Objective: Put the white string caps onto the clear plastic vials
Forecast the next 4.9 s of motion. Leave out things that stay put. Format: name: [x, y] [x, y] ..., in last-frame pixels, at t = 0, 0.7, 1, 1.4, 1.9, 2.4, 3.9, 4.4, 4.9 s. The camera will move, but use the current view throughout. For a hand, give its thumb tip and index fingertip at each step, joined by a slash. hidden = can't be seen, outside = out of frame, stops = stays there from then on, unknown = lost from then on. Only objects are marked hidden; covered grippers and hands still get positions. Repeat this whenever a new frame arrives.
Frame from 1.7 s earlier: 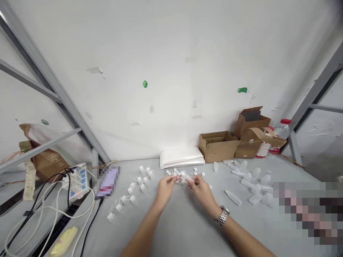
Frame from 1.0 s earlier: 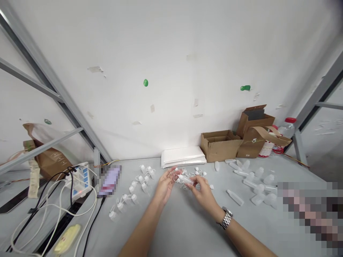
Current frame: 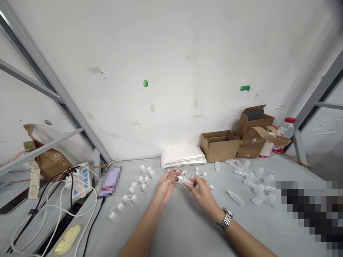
clear plastic vial: [186, 181] [187, 182] [187, 182] [186, 181] [130, 230] [131, 212] [131, 209] stops
white string cap: [180, 178] [180, 178] [180, 179] [180, 176] [131, 224] [130, 207] stops
clear plastic vial: [235, 198] [235, 198] [235, 198] [235, 198] [235, 198] [235, 198] [233, 194] [214, 188] [229, 186]
left hand: [175, 174]/[177, 170] [177, 174]/[179, 172] [179, 175]/[181, 171] [178, 177]/[180, 170] [137, 224]/[137, 218] [135, 208]/[135, 207] [187, 196]/[182, 186] [182, 184]/[183, 185] [173, 169]/[174, 171]
right hand: [188, 184]/[189, 185] [190, 184]/[190, 185] [190, 184]/[190, 186] [188, 181]/[187, 185] [180, 196]/[175, 189] [180, 195]/[176, 188] [233, 194]/[233, 193] [213, 186]/[211, 185] [227, 184]/[232, 184]

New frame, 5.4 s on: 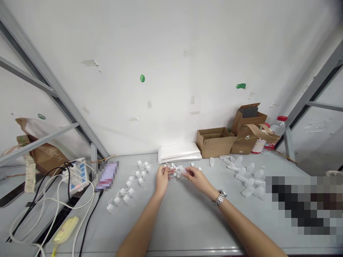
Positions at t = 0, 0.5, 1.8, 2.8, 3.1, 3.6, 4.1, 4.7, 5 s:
clear plastic vial: [184, 172] [184, 176] [183, 180] [182, 179] stops
left hand: [169, 166]/[169, 170] [175, 169]/[173, 168] [181, 173]/[185, 173] [178, 171]/[182, 169] [181, 172]/[183, 168] [180, 172]/[183, 168] [177, 170]/[182, 169] [182, 173]/[183, 167] [178, 169]/[184, 168]
right hand: [183, 173]/[185, 175] [185, 178]/[184, 177] [182, 179]/[181, 184] [183, 180]/[181, 183] [183, 179]/[181, 182] [182, 181]/[183, 184] [181, 178]/[182, 185] [185, 176]/[183, 185] [184, 177]/[181, 184]

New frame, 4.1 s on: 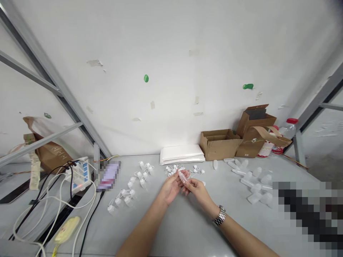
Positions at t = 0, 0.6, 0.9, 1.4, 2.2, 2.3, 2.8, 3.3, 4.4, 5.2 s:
clear plastic vial: [183, 178] [186, 178] [185, 179] [195, 168] [187, 174] [186, 175] [186, 179] [184, 180] [186, 179] [186, 173]
white string cap: hidden hidden hidden hidden [168, 173] [166, 172] [179, 173] [179, 175] [179, 174] [182, 169]
left hand: [179, 171]/[184, 170] [184, 175]/[185, 169] [181, 171]/[186, 170] [171, 173]/[170, 173] [169, 174]/[169, 174] [168, 173]/[168, 170] [177, 172]/[178, 172] [178, 174]/[179, 173] [181, 174]/[183, 172] [183, 177]/[184, 179]
right hand: [184, 181]/[185, 188] [187, 179]/[185, 188] [186, 179]/[183, 187] [197, 170]/[192, 176] [188, 177]/[187, 176] [187, 178]/[186, 177] [186, 183]/[186, 181] [187, 184]/[185, 186] [190, 174]/[186, 187] [191, 175]/[189, 180]

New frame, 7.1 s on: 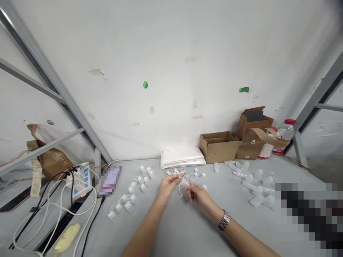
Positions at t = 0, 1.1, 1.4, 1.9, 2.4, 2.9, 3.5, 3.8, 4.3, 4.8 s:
clear plastic vial: [186, 183] [185, 183] [186, 182] [186, 182] [186, 183] [181, 192] [145, 198] stops
white string cap: [181, 178] [178, 180] [180, 178] [180, 179] [180, 179] [177, 190] [143, 194] stops
clear plastic vial: [256, 201] [256, 201] [256, 201] [256, 201] [256, 201] [256, 201] [256, 201] [256, 201] [256, 201] [250, 194]
left hand: [182, 178]/[184, 176] [172, 172]/[173, 171] [174, 173]/[175, 172] [175, 173]/[176, 173] [176, 174]/[178, 174] [175, 185]/[177, 184] [143, 218]/[147, 215] [150, 216]/[152, 212] [170, 221]/[170, 214] [170, 225]/[170, 218]
right hand: [190, 180]/[186, 190] [187, 186]/[187, 187] [188, 185]/[187, 186] [189, 183]/[188, 187] [188, 187]/[187, 188] [179, 198]/[179, 196] [143, 200]/[146, 199] [155, 197]/[157, 193] [257, 196]/[245, 191] [257, 197]/[249, 199]

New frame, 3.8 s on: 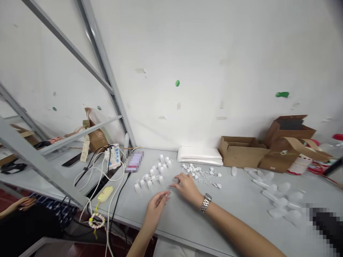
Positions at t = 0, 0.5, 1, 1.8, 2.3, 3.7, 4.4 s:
clear plastic vial: [277, 213] [277, 213] [270, 204] [223, 171] [211, 175] [209, 179] [209, 180]
left hand: [168, 194]/[169, 192] [186, 202]/[184, 199] [185, 205]/[184, 202] [202, 181]/[201, 181] [200, 168]/[196, 170] [202, 171]/[201, 167] [205, 173]/[205, 169]
right hand: [172, 182]/[174, 179] [278, 208]/[264, 200] [279, 209]/[268, 209] [221, 171]/[220, 167] [215, 177]/[214, 176] [209, 183]/[210, 182] [211, 180]/[209, 183]

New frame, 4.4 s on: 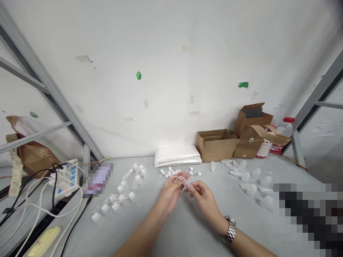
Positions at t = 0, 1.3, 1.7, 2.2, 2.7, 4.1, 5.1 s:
left hand: [182, 178]/[183, 172] [180, 174]/[189, 175] [184, 178]/[191, 179] [182, 177]/[188, 176] [184, 179]/[188, 176] [185, 180]/[191, 179] [173, 173]/[174, 170]

